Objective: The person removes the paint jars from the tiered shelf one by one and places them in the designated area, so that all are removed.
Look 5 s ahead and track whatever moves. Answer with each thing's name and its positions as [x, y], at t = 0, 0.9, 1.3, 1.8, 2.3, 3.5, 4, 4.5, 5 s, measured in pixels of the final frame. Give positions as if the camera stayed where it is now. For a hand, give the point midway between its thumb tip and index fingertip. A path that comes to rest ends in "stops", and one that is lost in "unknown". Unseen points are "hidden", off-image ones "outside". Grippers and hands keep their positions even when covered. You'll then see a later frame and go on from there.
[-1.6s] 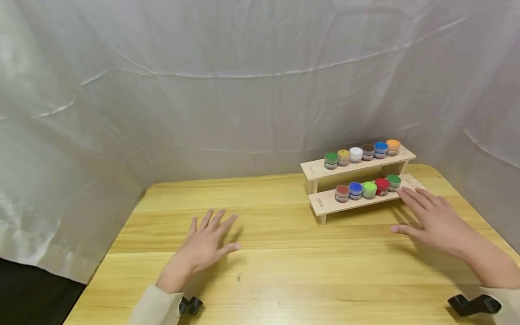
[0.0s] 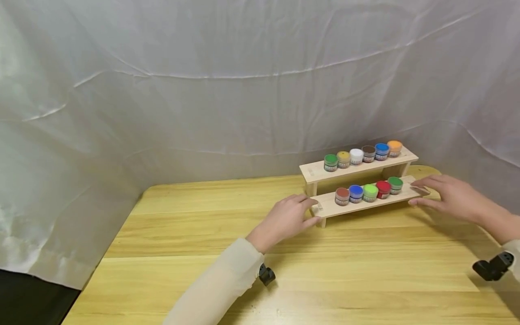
right hand: [414, 195] [408, 194] [409, 195] [411, 195] [413, 195] [414, 179] stops

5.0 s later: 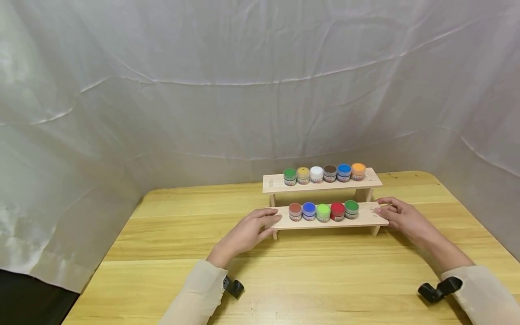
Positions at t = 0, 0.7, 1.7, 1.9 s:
left hand: [280, 223] [279, 217] [289, 172] [292, 172]

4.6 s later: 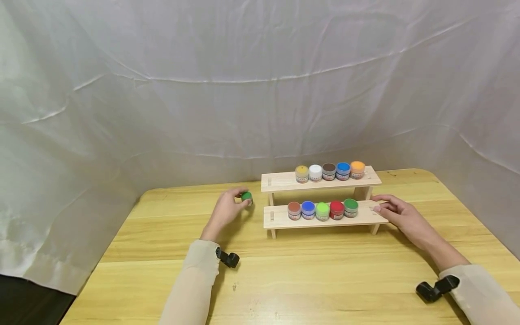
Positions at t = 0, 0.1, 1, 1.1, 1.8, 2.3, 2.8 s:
left hand: [251, 195] [252, 197] [253, 200] [253, 199] [254, 182] [281, 172] [302, 171]

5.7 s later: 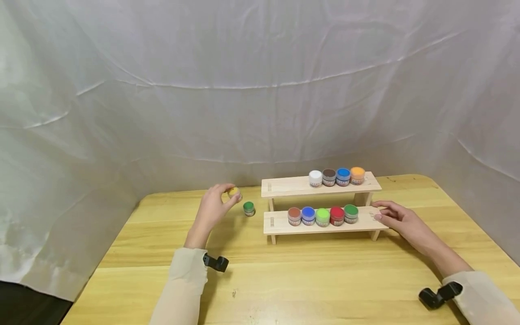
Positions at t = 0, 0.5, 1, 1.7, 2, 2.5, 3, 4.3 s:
yellow-lidded paint jar: [235, 194] [232, 198] [232, 201] [235, 207] [236, 208] [237, 210] [237, 210] hidden
left hand: [239, 191] [236, 193] [236, 197] [240, 202] [240, 204] [242, 206] [242, 206] [266, 185]

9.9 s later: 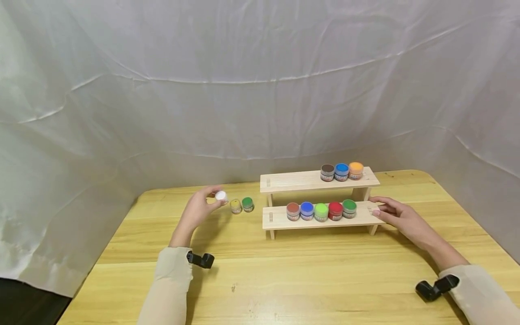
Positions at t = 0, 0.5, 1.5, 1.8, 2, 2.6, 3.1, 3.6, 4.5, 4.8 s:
white-lidded paint jar: [221, 198] [218, 201] [223, 207] stops
left hand: [226, 195] [223, 199] [227, 204] [228, 204] [227, 204] [225, 196] [238, 187] [263, 180] [306, 173] [315, 172]

